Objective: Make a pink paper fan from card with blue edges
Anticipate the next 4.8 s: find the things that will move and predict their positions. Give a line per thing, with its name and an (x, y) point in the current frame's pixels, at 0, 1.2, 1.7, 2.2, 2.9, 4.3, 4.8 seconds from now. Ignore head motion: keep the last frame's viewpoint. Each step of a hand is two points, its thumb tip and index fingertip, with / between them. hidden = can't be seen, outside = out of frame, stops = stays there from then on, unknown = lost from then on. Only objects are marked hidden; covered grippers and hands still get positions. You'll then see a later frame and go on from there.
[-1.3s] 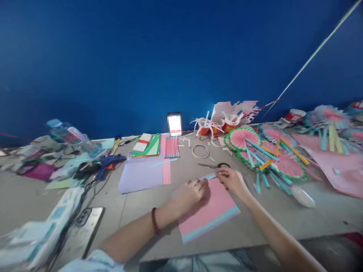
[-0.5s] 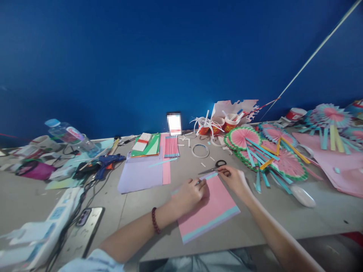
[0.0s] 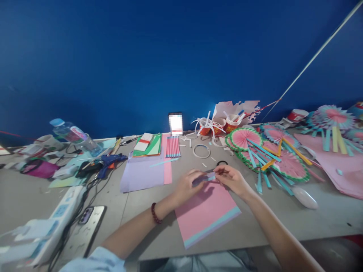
short blue paper strip: (211, 176) (207, 178) (196, 176) (196, 177) (193, 162) (190, 165) (190, 166)
left hand: (207, 182)/(209, 176) (210, 181)/(209, 186) (199, 169)/(198, 177) (197, 169)/(195, 170) (195, 169)/(193, 170) (187, 165)/(189, 168) (188, 166)/(189, 169)
right hand: (215, 175)/(214, 172) (210, 180)/(209, 178) (217, 173)/(215, 171) (209, 157)/(204, 155) (200, 169)/(196, 170) (199, 152)/(193, 165) (193, 161)/(193, 167)

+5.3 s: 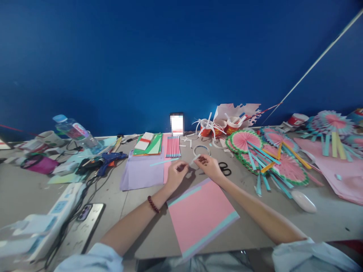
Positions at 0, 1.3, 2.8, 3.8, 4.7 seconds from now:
short blue paper strip: (190, 166) (191, 167) (190, 160) (194, 166) (199, 171)
white tape backing strip: (195, 159) hidden (209, 123) hidden hidden
left hand: (187, 166)/(188, 168) (191, 168)/(192, 171) (188, 166)/(189, 168) (194, 168)/(193, 170) (195, 169)/(193, 173)
right hand: (195, 161)/(196, 161) (194, 167)/(190, 169) (209, 126)/(208, 128) (197, 165)/(192, 165) (197, 165)/(196, 162)

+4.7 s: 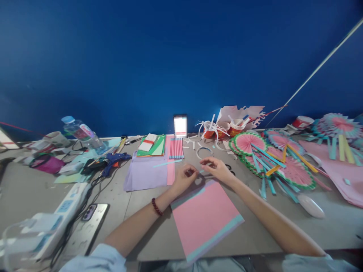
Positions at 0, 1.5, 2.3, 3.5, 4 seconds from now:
short blue paper strip: (203, 173) (206, 188) (206, 187) (209, 185) (209, 185)
left hand: (199, 171)/(197, 175) (204, 204)/(204, 201) (204, 207)/(209, 196) stops
right hand: (202, 167)/(201, 163) (212, 183)/(212, 188) (213, 183)/(211, 187) (215, 180)/(218, 184) (215, 180)/(219, 183)

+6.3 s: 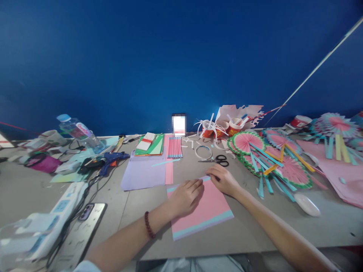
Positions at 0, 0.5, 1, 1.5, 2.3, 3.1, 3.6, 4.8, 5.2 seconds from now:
long blue paper strip: (166, 162) (166, 162) (166, 162) (166, 162) (172, 160) (187, 167) (198, 179) stops
left hand: (199, 196)/(206, 188) (197, 197)/(202, 188) (193, 196)/(200, 188) (195, 197)/(199, 189) (169, 164)/(171, 165) (178, 169)/(179, 169) (191, 185)/(196, 182) (192, 186)/(192, 188) (191, 185)/(192, 188)
right hand: (212, 174)/(205, 175) (215, 174)/(207, 175) (214, 177)/(207, 181) (218, 173)/(208, 171) (215, 171)/(207, 169) (215, 169)/(209, 166) (205, 179)/(202, 178) (208, 171)/(205, 170) (209, 171)/(206, 170)

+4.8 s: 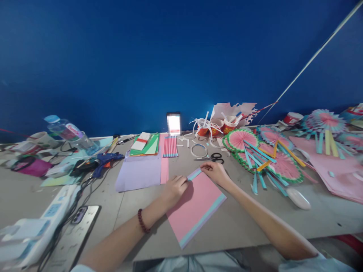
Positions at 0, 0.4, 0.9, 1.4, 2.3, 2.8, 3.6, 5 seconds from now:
pink card with blue edges: (194, 205) (194, 205) (194, 205) (194, 205) (194, 205) (194, 205) (194, 207) (184, 209)
white tape roll: (199, 150) (199, 150) (199, 150) (199, 150) (199, 150) (199, 150) (199, 150) (190, 166)
long blue paper strip: (194, 175) (194, 175) (194, 175) (194, 175) (194, 174) (197, 175) (209, 167) (214, 172)
left hand: (186, 185)/(187, 187) (186, 184)/(187, 187) (186, 184)/(187, 187) (186, 184)/(187, 187) (185, 183)/(189, 184) (187, 181)/(191, 181) (193, 195)/(195, 187) (182, 182)/(183, 167)
right hand: (203, 169)/(200, 169) (203, 169)/(200, 169) (202, 169)/(200, 168) (202, 169)/(200, 168) (204, 168)/(202, 164) (208, 168)/(202, 165) (212, 166)/(209, 168) (193, 179)/(190, 178)

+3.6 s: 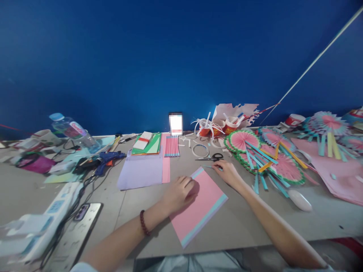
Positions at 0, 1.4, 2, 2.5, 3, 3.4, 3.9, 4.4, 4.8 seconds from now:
pink card with blue edges: (196, 206) (188, 206) stops
white tape roll: (200, 151) (192, 165) (194, 166) (196, 169) (196, 170) (196, 170) (194, 173) stops
long blue paper strip: (210, 167) (217, 171) stops
left hand: (195, 194)/(196, 186) (185, 181)/(185, 167) (185, 178)/(184, 177) (184, 178)/(185, 176) (186, 180)/(188, 179) (186, 182)/(189, 181) (184, 175)/(184, 175) (185, 176)/(186, 175) (187, 177)/(188, 177)
right hand: (213, 166)/(211, 168) (195, 178)/(192, 177) (195, 178)/(193, 178) (196, 175)/(192, 173) (198, 178)/(193, 173) (199, 176)/(194, 172) (195, 177)/(193, 174) (194, 179)/(191, 176) (194, 179)/(192, 180)

